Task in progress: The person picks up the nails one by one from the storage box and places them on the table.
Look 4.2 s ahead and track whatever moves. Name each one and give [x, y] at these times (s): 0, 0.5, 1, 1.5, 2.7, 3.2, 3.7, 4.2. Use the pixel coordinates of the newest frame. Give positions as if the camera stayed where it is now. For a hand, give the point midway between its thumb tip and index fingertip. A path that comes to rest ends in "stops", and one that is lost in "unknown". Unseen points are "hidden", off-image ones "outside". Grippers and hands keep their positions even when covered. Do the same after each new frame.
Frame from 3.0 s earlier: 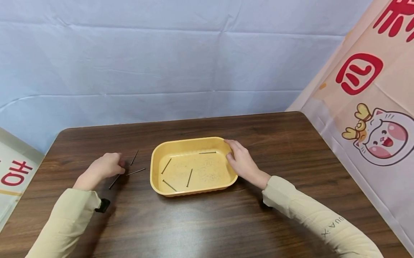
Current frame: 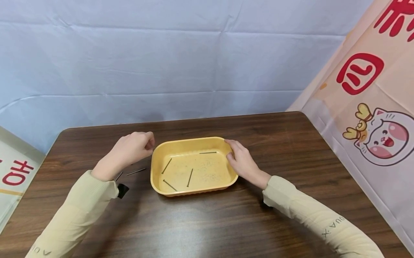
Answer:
left hand: [156, 148] [160, 146] [165, 144] [173, 143] [189, 142] [195, 141] [202, 140] [208, 142]

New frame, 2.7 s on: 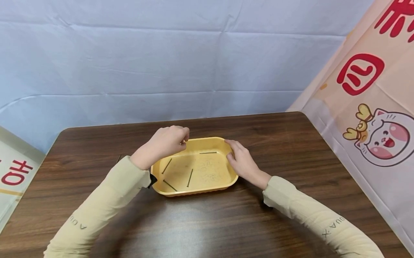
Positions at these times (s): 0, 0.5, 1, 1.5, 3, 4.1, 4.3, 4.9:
left hand: [189, 142] [196, 141] [202, 141] [209, 142] [216, 150] [216, 153] [217, 155] [217, 157]

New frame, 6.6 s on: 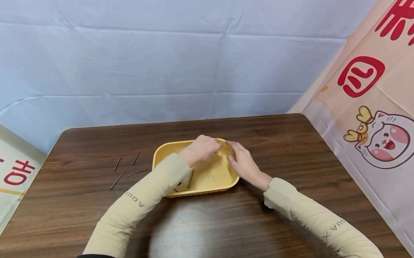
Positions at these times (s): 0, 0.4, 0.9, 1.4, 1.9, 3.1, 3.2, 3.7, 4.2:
left hand: [219, 151] [221, 147] [220, 142] [218, 139] [216, 135] [205, 135] [203, 135] [196, 134] [189, 134]

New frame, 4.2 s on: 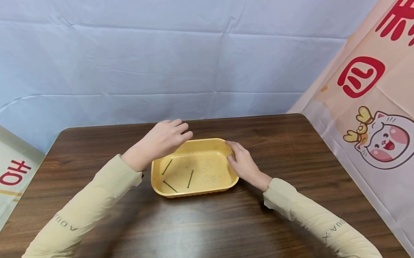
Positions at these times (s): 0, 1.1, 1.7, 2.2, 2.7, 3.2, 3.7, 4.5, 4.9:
left hand: [188, 133] [165, 139] [158, 143] [148, 148] [142, 155] [142, 162] [141, 168] [138, 177] [138, 179]

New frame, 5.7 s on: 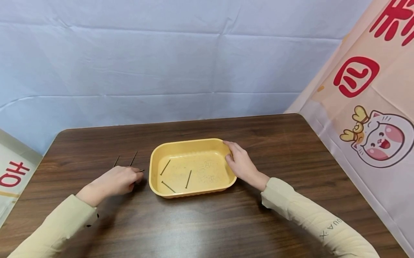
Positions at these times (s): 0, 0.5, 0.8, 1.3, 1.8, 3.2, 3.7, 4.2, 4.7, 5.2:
left hand: [137, 182] [140, 175] [142, 169] [145, 163] [150, 157] [163, 156] stops
right hand: [230, 147] [230, 147] [230, 147] [230, 147] [230, 147] [230, 147] [230, 146] [228, 145] [225, 147] [220, 152]

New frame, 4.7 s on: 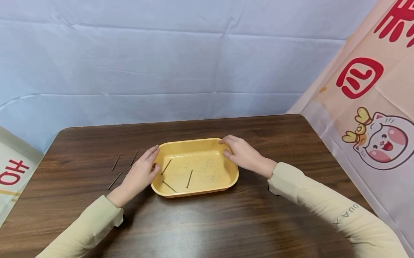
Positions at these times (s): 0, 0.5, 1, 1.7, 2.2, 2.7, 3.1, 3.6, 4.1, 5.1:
right hand: [227, 147] [222, 151] [218, 157] [211, 160] [206, 163] [201, 166] [199, 167] [198, 169] [196, 171] [195, 177]

